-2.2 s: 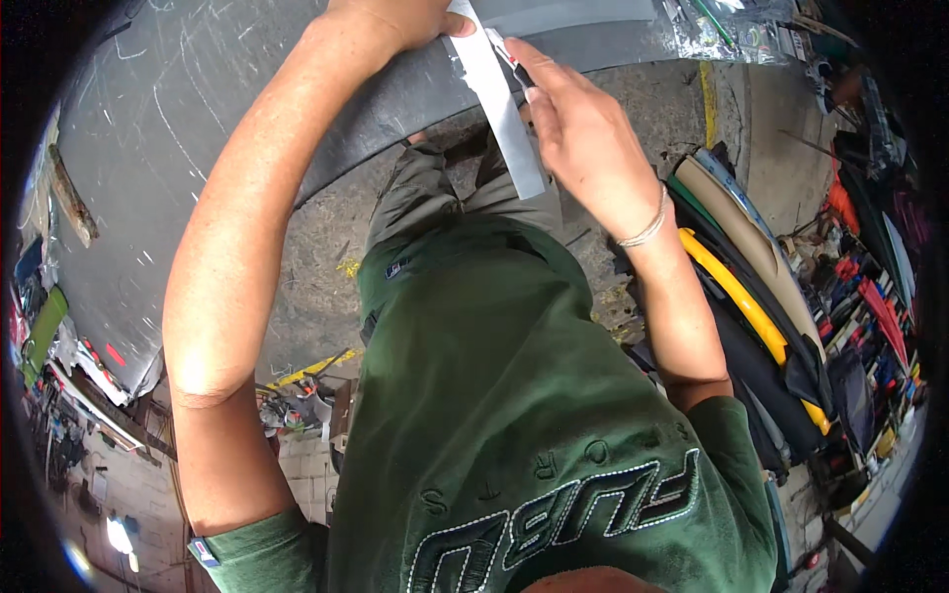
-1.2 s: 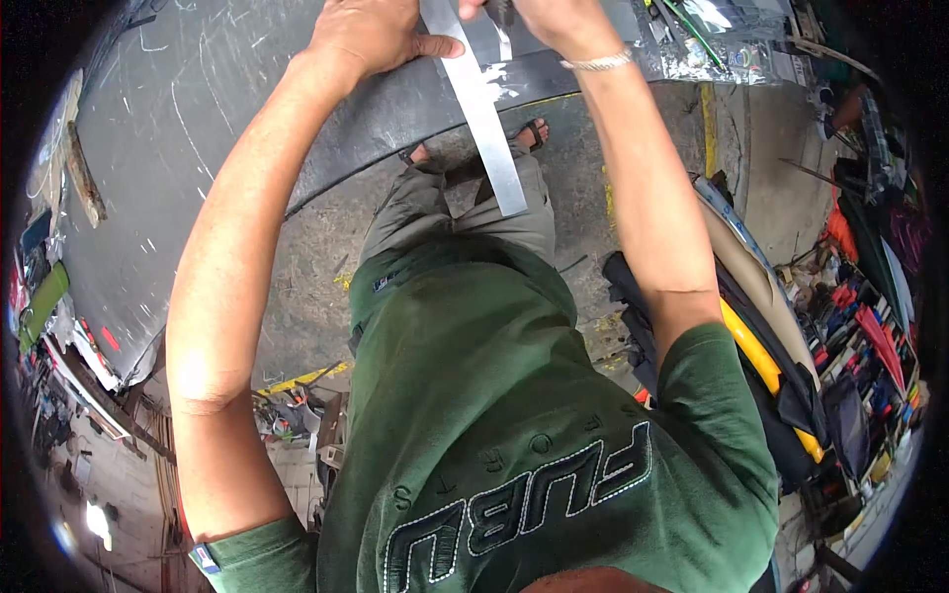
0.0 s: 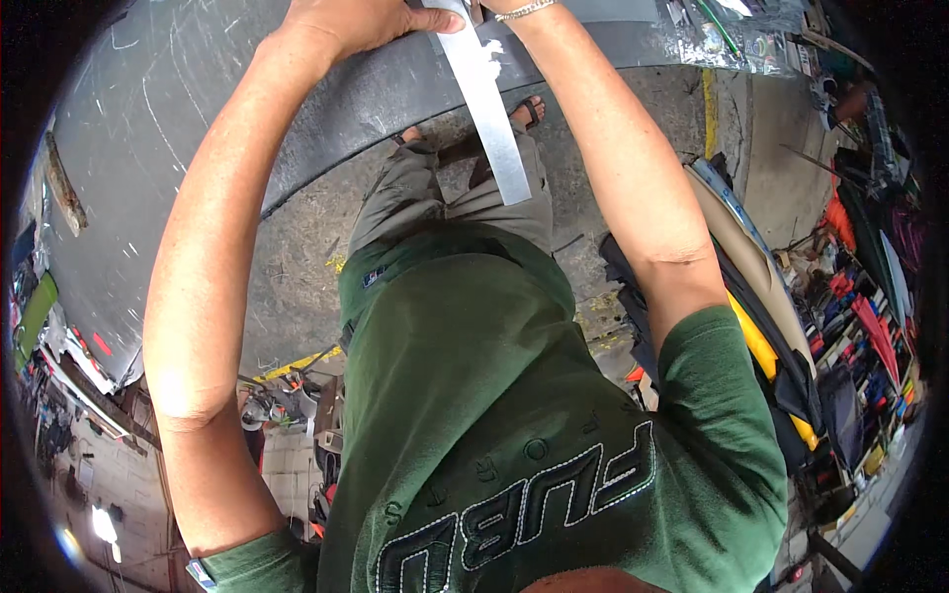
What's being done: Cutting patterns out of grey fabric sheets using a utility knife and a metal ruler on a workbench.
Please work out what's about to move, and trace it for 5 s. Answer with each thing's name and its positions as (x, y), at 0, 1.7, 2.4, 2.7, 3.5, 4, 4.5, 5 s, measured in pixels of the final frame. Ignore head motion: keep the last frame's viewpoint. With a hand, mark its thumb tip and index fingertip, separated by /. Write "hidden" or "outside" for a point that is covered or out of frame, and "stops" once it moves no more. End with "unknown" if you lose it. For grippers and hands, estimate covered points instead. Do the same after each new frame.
long metal ruler: (477, 82) (474, 8) (658, 23) (670, 32) (486, 26) (478, 39) (475, 49) (479, 49)
grey and red utility knife: (476, 12) (531, 128) (680, 152) (675, 175) (534, 124) (517, 121) (510, 113) (520, 109)
grey fabric sheet with flag logo: (593, 12) (593, 12) outside outside (564, 12) stops
left hand: outside outside outside (453, 9)/outside (469, 2)/outside (466, 9)/outside (459, 14)/outside (457, 14)/outside
right hand: outside (523, 131)/(545, 116) (663, 132)/(653, 153) (657, 151)/(647, 173) (517, 118)/(530, 122) (499, 106)/(505, 116) (491, 99)/(502, 105) (493, 96)/(505, 104)

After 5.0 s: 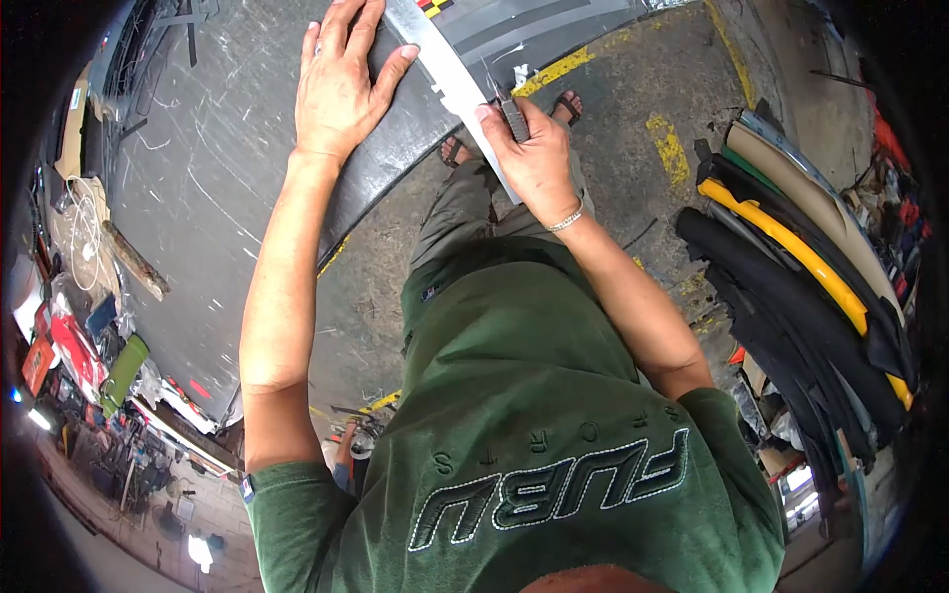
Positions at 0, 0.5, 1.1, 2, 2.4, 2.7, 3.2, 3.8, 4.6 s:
long metal ruler: (448, 77) (436, 56) (436, 55) (423, 32) (419, 29) (420, 30) (430, 35) stops
grey and red utility knife: (512, 116) (491, 123) (498, 122) (501, 133) stops
left hand: (413, 56)/(379, 1) (424, 51)/outside (423, 53)/outside (431, 57)/(391, 2) (433, 59)/(392, 2) (430, 51)/(393, 2) stops
right hand: (481, 114)/(499, 115) (471, 130)/(486, 86) (471, 127)/(486, 87) (485, 138)/(493, 94) stops

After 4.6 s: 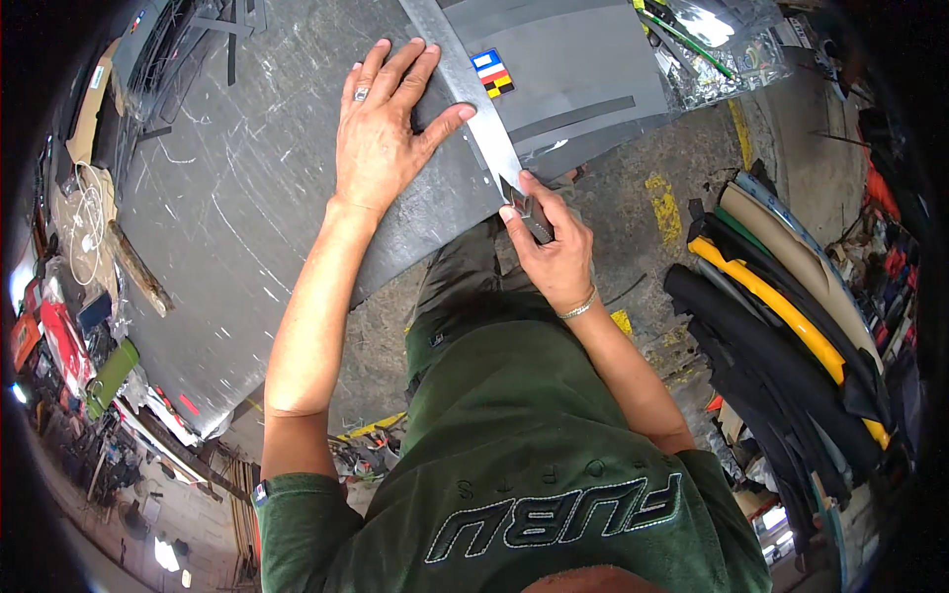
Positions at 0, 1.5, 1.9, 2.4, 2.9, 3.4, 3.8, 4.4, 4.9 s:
long metal ruler: (474, 104) (470, 85) (469, 84) (469, 90) (474, 98) (476, 105) (476, 101) (482, 110) (484, 112)
grey and red utility knife: (531, 215) (492, 66) (489, 64) (486, 60) (486, 61) (553, 45) outside (459, 4) (464, 13)
right hand: (513, 217)/(530, 175) (515, 101)/(499, 39) (512, 96)/(496, 36) (515, 92)/(492, 35) (521, 97)/(490, 40) (519, 58)/(526, 24) outside outside outside

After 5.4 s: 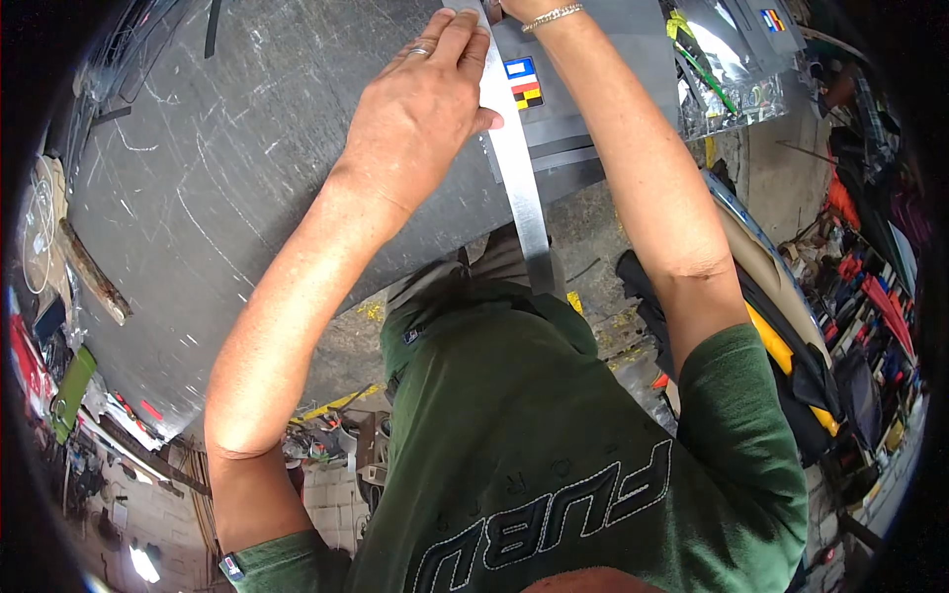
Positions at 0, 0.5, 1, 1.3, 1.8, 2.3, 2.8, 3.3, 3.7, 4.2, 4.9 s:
long metal ruler: (506, 125) (505, 127) (497, 110) (485, 123) (269, 31) (266, 95) stops
grey and red utility knife: (494, 9) (494, 15) (660, 11) (562, 194) (671, 26) outside outside outside outside outside hidden
grey fabric sheet with flag logo: (564, 86) (564, 86) (564, 86) (564, 86) (564, 86) (571, 76) (582, 73) (567, 86) (529, 93) (508, 97) (502, 94)
narrow grey fabric strip: hidden hidden hidden hidden hidden hidden (587, 10) (551, 2) (258, 201) (322, 195) hidden
left hand: (494, 117)/(481, 35) (491, 117)/(477, 35) (491, 101)/(479, 25) (492, 121)/(424, 42) (343, 122)/(318, 81) (587, 29)/outside (596, 32)/(576, 1) outside (204, 208)/(213, 198) (255, 208)/(262, 191) (420, 164)/(400, 146)
right hand: outside outside (597, 28)/(616, 1) (533, 234)/(551, 224) (657, 41)/(676, 39) (623, 21)/(633, 10) (625, 14)/(629, 7) (603, 13)/(606, 4) (577, 7)/outside outside (670, 0)/(658, 13)

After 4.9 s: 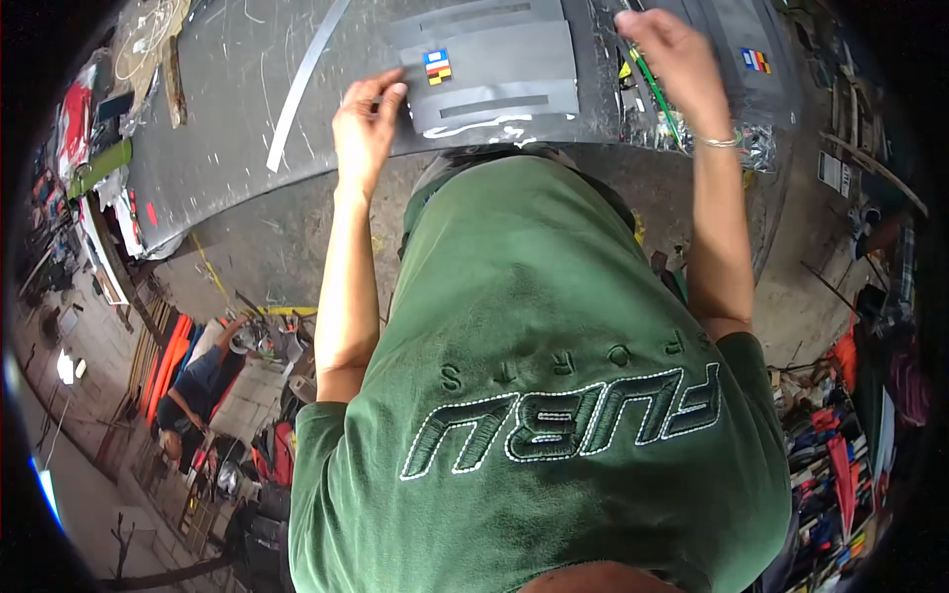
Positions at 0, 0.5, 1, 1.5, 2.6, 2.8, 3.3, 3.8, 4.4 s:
long metal ruler: (307, 67) (307, 67) (307, 67) (307, 67) (292, 92) (305, 76) (300, 88) (316, 135) (430, 131)
grey and red utility knife: hidden hidden hidden outside outside (710, 27) (665, 110) (571, 126) (546, 138)
left hand: (405, 87)/(401, 74) (420, 91)/(404, 84) (415, 92)/(417, 85) (393, 96)/(400, 89) (301, 119)/(273, 107) (309, 115)/(285, 106) (314, 119)/(317, 117) (406, 143)/(421, 130) (507, 185)/(509, 178)
right hand: (629, 17)/(628, 32) (631, 57)/(645, 58) (624, 51)/(647, 43) outside unknown

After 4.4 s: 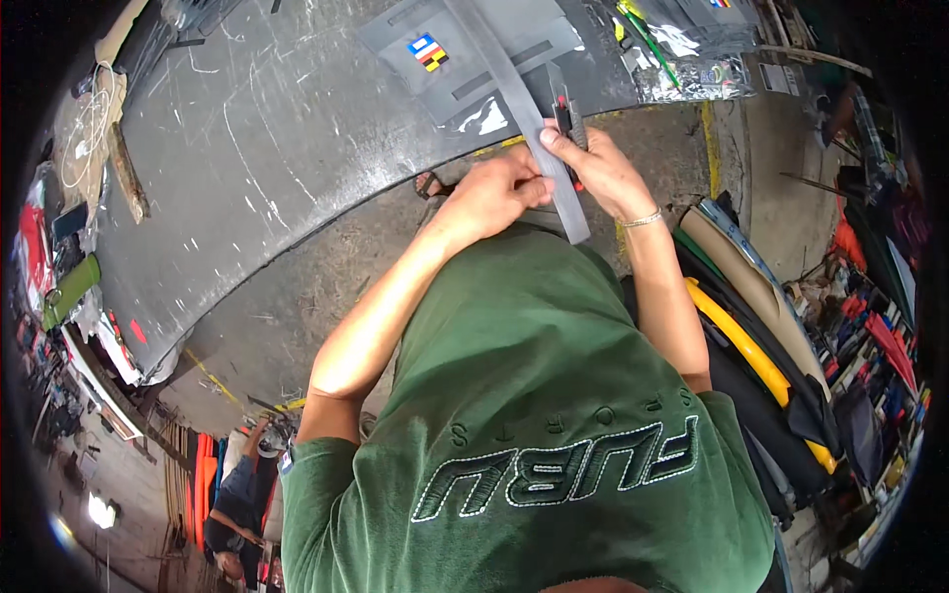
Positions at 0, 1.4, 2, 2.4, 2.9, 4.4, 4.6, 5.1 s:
long metal ruler: (516, 98) (460, 87) (468, 97) (468, 98) (467, 98) hidden (449, 84) (449, 82)
grey and red utility knife: (566, 119) (524, 168) (516, 161) (516, 163) (520, 164) hidden (525, 166) (526, 167)
left hand: (547, 176)/(542, 171) (452, 102)/(413, 34) (446, 108)/(412, 34) (442, 112)/(406, 36) (442, 114)/(403, 38) unknown
right hand: (550, 132)/(546, 138) (506, 166)/(519, 164) (502, 156)/(509, 155) stops

